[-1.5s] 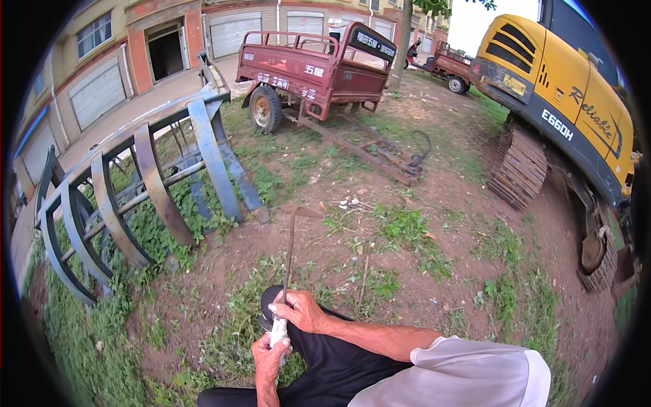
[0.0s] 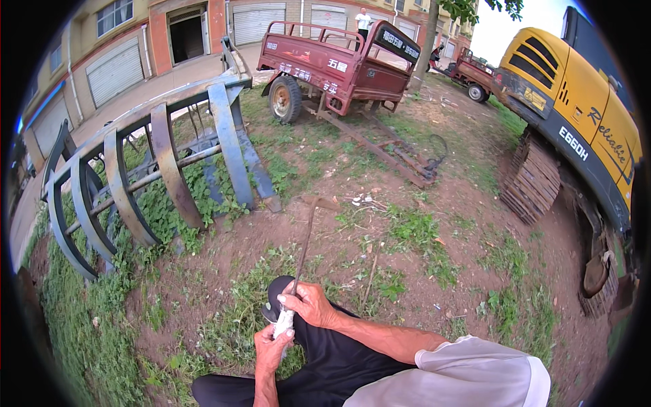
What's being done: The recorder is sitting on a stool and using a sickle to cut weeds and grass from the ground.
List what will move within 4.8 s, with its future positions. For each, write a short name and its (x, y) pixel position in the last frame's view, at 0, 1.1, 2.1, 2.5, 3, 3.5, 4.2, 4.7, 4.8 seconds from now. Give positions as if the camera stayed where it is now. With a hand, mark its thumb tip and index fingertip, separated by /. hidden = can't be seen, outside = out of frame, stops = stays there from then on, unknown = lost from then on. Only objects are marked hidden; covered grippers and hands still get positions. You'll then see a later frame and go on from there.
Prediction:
left hand: (291, 331)/(289, 330) (288, 329)/(292, 329) (295, 333)/(289, 330) (298, 334)/(291, 331) (298, 330)/(293, 327) (298, 328)/(296, 326) (289, 323)/(296, 323) stops
right hand: (283, 298)/(286, 299) (283, 297)/(288, 297) (283, 297)/(287, 298) (284, 299)/(288, 300) (286, 294)/(290, 296) (289, 292)/(294, 294) (292, 290)/(294, 292) stops

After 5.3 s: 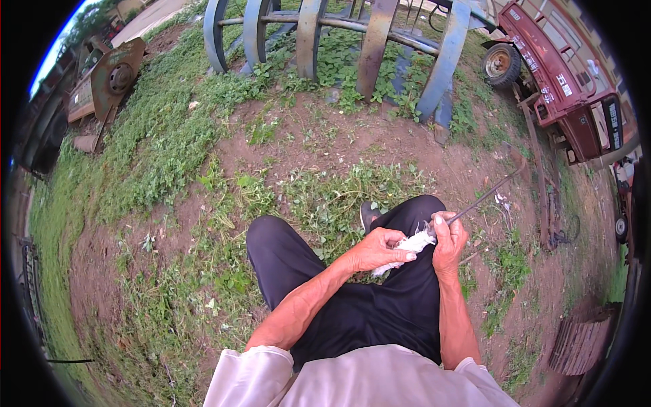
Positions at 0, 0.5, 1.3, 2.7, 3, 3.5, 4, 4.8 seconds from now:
sickle with white cloth-wrapped handle: (453, 219) (441, 213) (433, 212) (428, 172) (401, 149) (366, 132) (336, 135) (354, 151)
left hand: (412, 258)/(411, 252) (404, 259)/(402, 252) (400, 267)/(402, 257) (383, 251)/(378, 230) (347, 244)/(343, 227) (340, 216)/(340, 202) (334, 188)/(331, 173) (343, 184)/(340, 170)
right hand: (440, 217)/(436, 220) (421, 218)/(423, 219) (416, 223)/(416, 221) (432, 180)/(425, 183) (395, 148)/(397, 154) (360, 131)/(362, 136) (334, 132)/(336, 136) (349, 153)/(353, 156)

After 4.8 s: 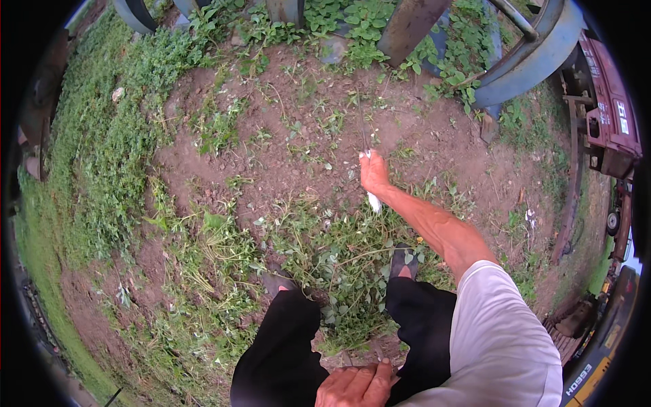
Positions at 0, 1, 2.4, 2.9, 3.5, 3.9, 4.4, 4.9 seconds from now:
sickle with white cloth-wrapped handle: (366, 151) (352, 174) (390, 173) (353, 228) (342, 133) (349, 241) (319, 246) (445, 242)
left hand: (390, 382)/(389, 364) (396, 383)/(394, 364) (401, 396)/(400, 380) (401, 395)/(398, 379) (403, 398)/(398, 380) (397, 401)/(394, 385) outside/(400, 396) outside/(398, 403)
right hand: (360, 156)/(364, 155) (349, 186)/(352, 183) (388, 187)/(389, 184) (361, 242)/(361, 233) (335, 141)/(340, 145) (359, 251)/(362, 243) (334, 252)/(335, 244) (443, 251)/(444, 240)

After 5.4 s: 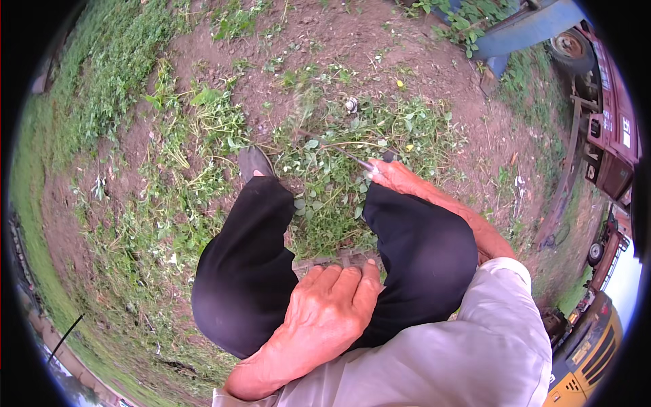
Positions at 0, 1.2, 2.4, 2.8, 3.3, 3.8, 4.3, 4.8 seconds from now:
sickle with white cloth-wrapped handle: (364, 165) (452, 196) (461, 212) (476, 200) (482, 206) hidden hidden hidden
left hand: (361, 290)/(368, 270) (341, 281)/(339, 258) (333, 265)/(327, 245) (327, 255)/(320, 240) (335, 241)/(318, 237) (340, 233)/(323, 226) (338, 233)/(323, 219) (336, 230)/(324, 216)
right hand: (376, 177)/(374, 168) (450, 202)/(456, 202) (456, 212)/(456, 218) (477, 200)/(472, 204) (483, 202)/(476, 205) (448, 232)/(441, 232) (423, 249)/(417, 250) (421, 254)/(417, 251)

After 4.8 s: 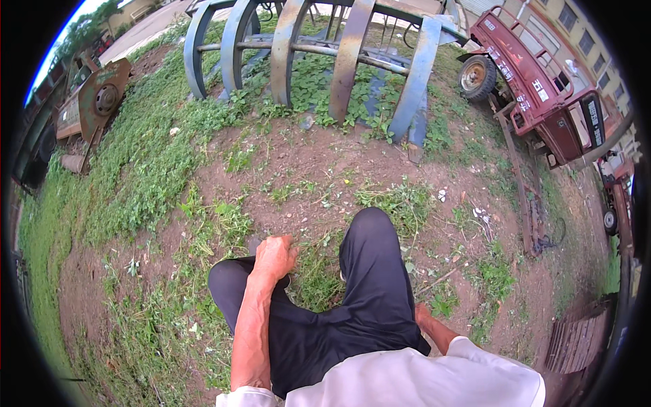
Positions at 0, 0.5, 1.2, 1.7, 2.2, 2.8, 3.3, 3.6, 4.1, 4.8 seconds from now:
sickle with white cloth-wrapped handle: hidden (409, 311) (414, 282) (407, 283) hidden hidden (441, 225) (399, 155) (321, 176) (327, 179)
left hand: (308, 246)/(301, 241) (295, 249)/(290, 242) (294, 248)/(288, 243) (297, 249)/(292, 242) (297, 258)/(290, 251) (306, 264)/(297, 264) (306, 262)/(299, 260) (247, 265)/(237, 257) (240, 272)/(226, 263) (262, 273)/(250, 261)
right hand: (417, 306)/(413, 306) (403, 315)/(400, 312) (411, 285)/(412, 289) (405, 285)/(408, 290) (385, 288)/(384, 287) (429, 285)/(426, 282) (438, 229)/(435, 226) (399, 166)/(391, 156) (327, 194)/(329, 190) (330, 199)/(331, 195)

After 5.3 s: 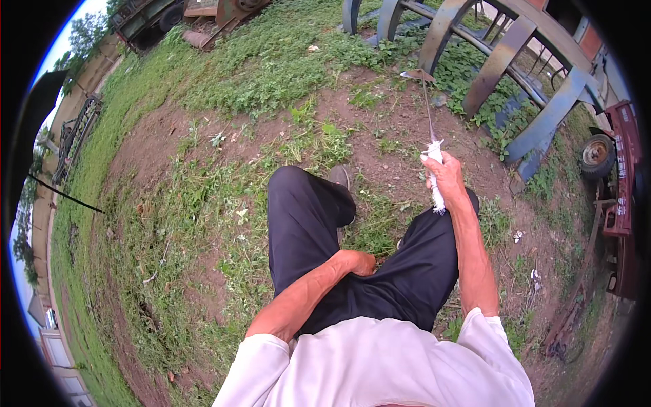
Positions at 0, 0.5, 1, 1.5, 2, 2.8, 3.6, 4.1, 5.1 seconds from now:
sickle with white cloth-wrapped handle: (433, 140) (445, 147) (429, 134) (416, 151) (407, 147) (370, 82) (369, 57) (357, 59) (360, 68)
small wooden folding stool: hidden (358, 274) (355, 274) (343, 281) (334, 242) (325, 225) (321, 182) (315, 178) hidden
left hand: (371, 281)/(368, 276) (369, 307)/(366, 308) (367, 304)/(369, 309) (366, 332)/(361, 341) (347, 280)/(343, 299) (322, 243)/(326, 252) (336, 193)/(338, 199) (330, 190)/(338, 187) (337, 164)/(336, 166)
right hand: (423, 159)/(428, 160) (438, 168)/(438, 169) (425, 140)/(425, 149) (410, 155)/(411, 164) (402, 150)/(403, 158) (358, 83)/(361, 92) (361, 62)/(365, 67) (350, 67)/(353, 71) (352, 75)/(355, 78)

